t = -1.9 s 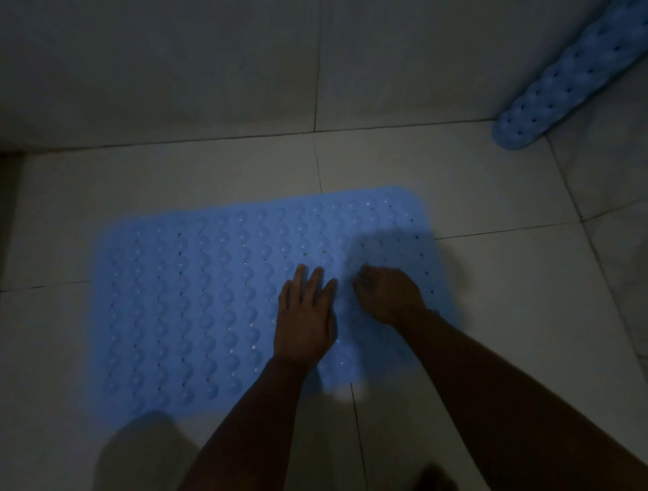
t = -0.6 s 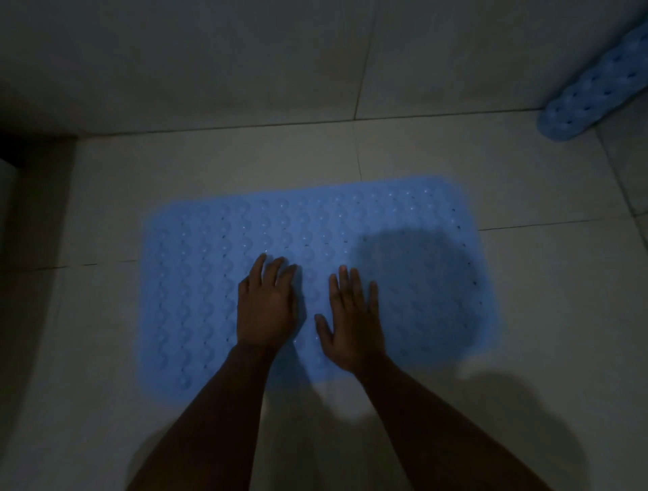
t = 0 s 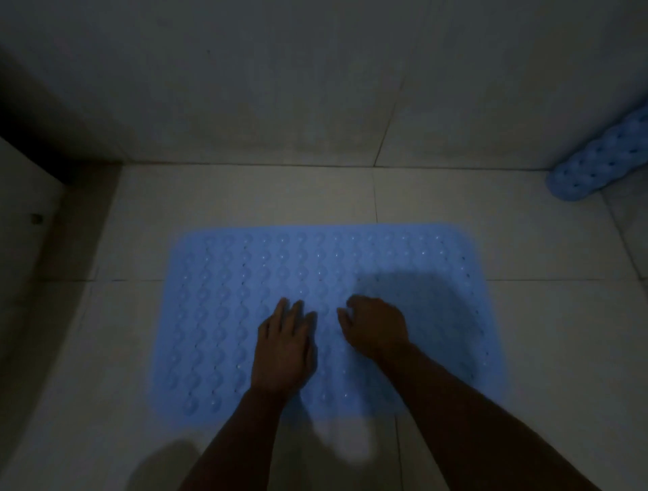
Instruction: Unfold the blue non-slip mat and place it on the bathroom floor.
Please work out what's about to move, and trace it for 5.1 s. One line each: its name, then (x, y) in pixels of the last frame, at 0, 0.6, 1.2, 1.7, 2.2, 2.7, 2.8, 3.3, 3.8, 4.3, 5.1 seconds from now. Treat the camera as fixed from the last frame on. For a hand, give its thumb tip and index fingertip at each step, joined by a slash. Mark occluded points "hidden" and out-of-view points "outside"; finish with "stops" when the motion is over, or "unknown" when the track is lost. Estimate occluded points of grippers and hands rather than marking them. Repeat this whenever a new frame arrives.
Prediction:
left hand: (309, 343)/(308, 317) (347, 356)/(329, 314) (263, 325)/(264, 308) (225, 326)/(221, 305) (280, 358)/(262, 318) (285, 364)/(266, 317) (281, 362)/(266, 316) (189, 340)/(189, 319) (175, 335)/(172, 316) (236, 363)/(219, 321) (228, 345)/(220, 309)
right hand: (340, 309)/(350, 308) (356, 301)/(355, 289) (285, 341)/(292, 313) (242, 364)/(275, 319) (272, 298)/(275, 284) (295, 315)/(295, 308) (284, 312)/(285, 307) (196, 372)/(225, 320) (180, 377)/(221, 318) (253, 312)/(249, 302) (278, 341)/(287, 318)

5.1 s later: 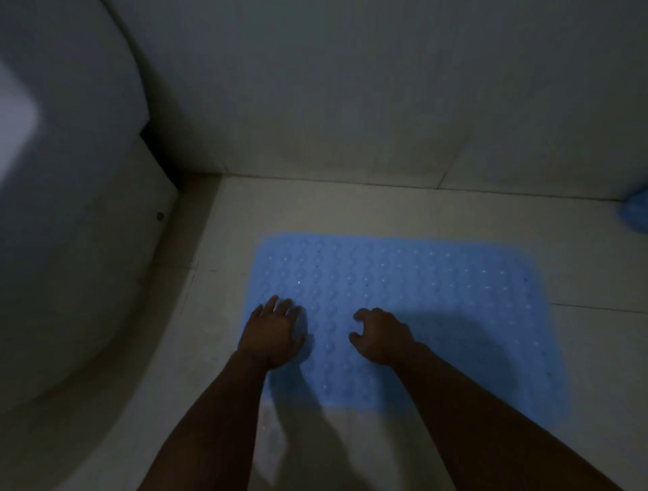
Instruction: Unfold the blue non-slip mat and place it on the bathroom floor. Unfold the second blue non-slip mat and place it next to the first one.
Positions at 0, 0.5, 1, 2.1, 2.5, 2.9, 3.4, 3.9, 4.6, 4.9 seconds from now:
blue non-slip bath mat: (636, 211) (636, 211) (636, 211) (618, 256) outside outside hidden hidden outside outside
left hand: (310, 332)/(298, 303) (492, 248)/(473, 227) outside outside unknown
right hand: (349, 335)/(355, 317) (562, 265)/(565, 253) outside outside unknown

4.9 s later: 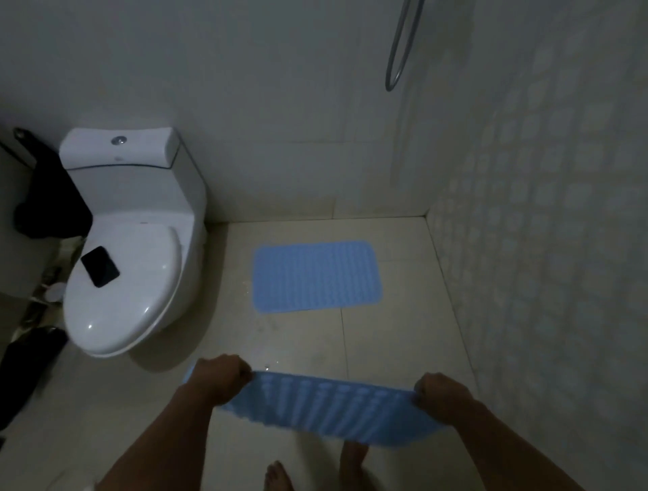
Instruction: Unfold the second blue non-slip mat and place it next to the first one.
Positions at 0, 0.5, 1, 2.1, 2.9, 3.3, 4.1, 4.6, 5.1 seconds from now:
blue non-slip bath mat: (326, 407) (322, 339) (322, 339) (318, 354) (319, 350) stops
left hand: (251, 373)/(247, 377) (295, 302)/(288, 287) (302, 333)/(297, 320) (311, 349)/(299, 333) (312, 346)/(301, 329) (313, 344)/(303, 328) (284, 330)/(273, 316) (282, 330)/(272, 317) (265, 324)/(263, 316)
right hand: (413, 398)/(419, 400) (361, 291)/(364, 281) (338, 335)/(344, 326) (321, 344)/(337, 329) (321, 340)/(339, 323) (321, 338)/(340, 322) (299, 320)/(304, 310) (291, 318)/(292, 310) (272, 327)/(278, 314)

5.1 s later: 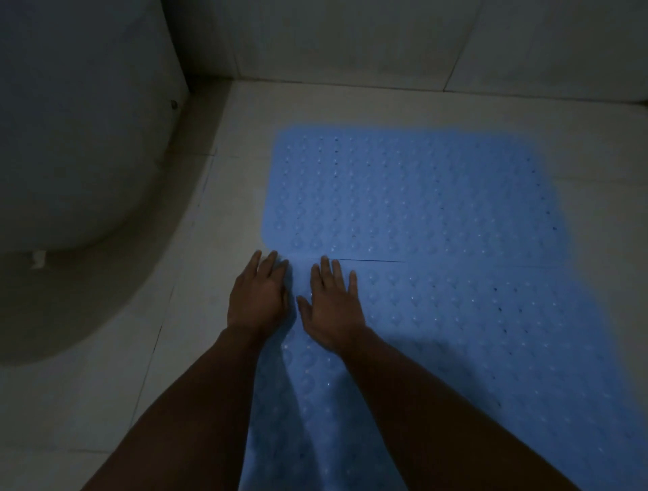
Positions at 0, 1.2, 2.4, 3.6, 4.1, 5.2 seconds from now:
left hand: (282, 286)/(281, 265) (398, 308)/(379, 274) (367, 289)/(360, 267) (496, 315)/(466, 280) (478, 291)/(466, 264) (563, 316)/(547, 279)
right hand: (301, 296)/(317, 265) (418, 257)/(414, 249) (383, 311)/(402, 276) (525, 281)/(517, 275) (487, 299)/(492, 276) (585, 272)/(572, 269)

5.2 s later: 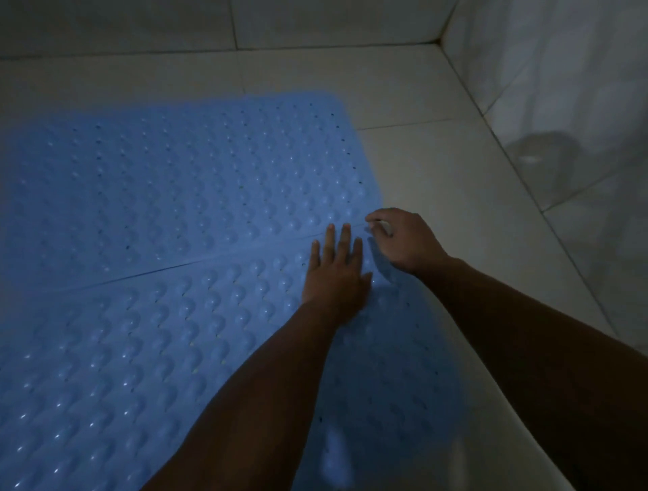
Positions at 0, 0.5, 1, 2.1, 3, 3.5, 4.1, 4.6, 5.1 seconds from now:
left hand: (370, 273)/(354, 238) (383, 278)/(360, 243) (339, 266)/(331, 247) (69, 385)/(47, 338) (83, 402)/(25, 355) (34, 379)/(39, 361) outside (17, 366)/(26, 335) (208, 372)/(175, 321)
right hand: (372, 224)/(368, 223) (399, 235)/(395, 240) (346, 290)/(363, 252) (102, 320)/(127, 302) (103, 332)/(106, 328) (77, 329)/(90, 327) (11, 430)/(63, 350) (31, 331)/(66, 303) (193, 298)/(192, 293)

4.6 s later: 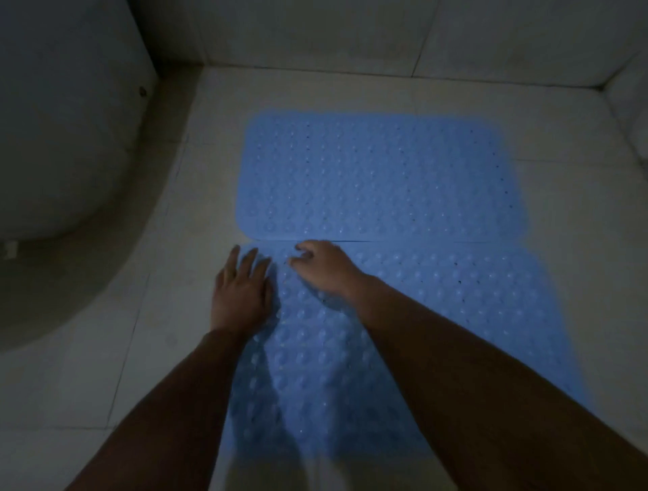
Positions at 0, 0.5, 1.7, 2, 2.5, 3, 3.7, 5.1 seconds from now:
left hand: (266, 281)/(264, 263) (377, 325)/(353, 281) (337, 283)/(335, 256) (332, 273)/(327, 251) (445, 315)/(427, 277) (448, 316)/(424, 279) (415, 284)/(411, 262) (532, 305)/(508, 271)
right hand: (287, 259)/(296, 247) (384, 267)/(379, 262) (356, 310)/(374, 275) (353, 313)/(370, 270) (457, 255)/(456, 247) (466, 262)/(462, 259) (429, 307)/(452, 275) (549, 265)/(541, 273)

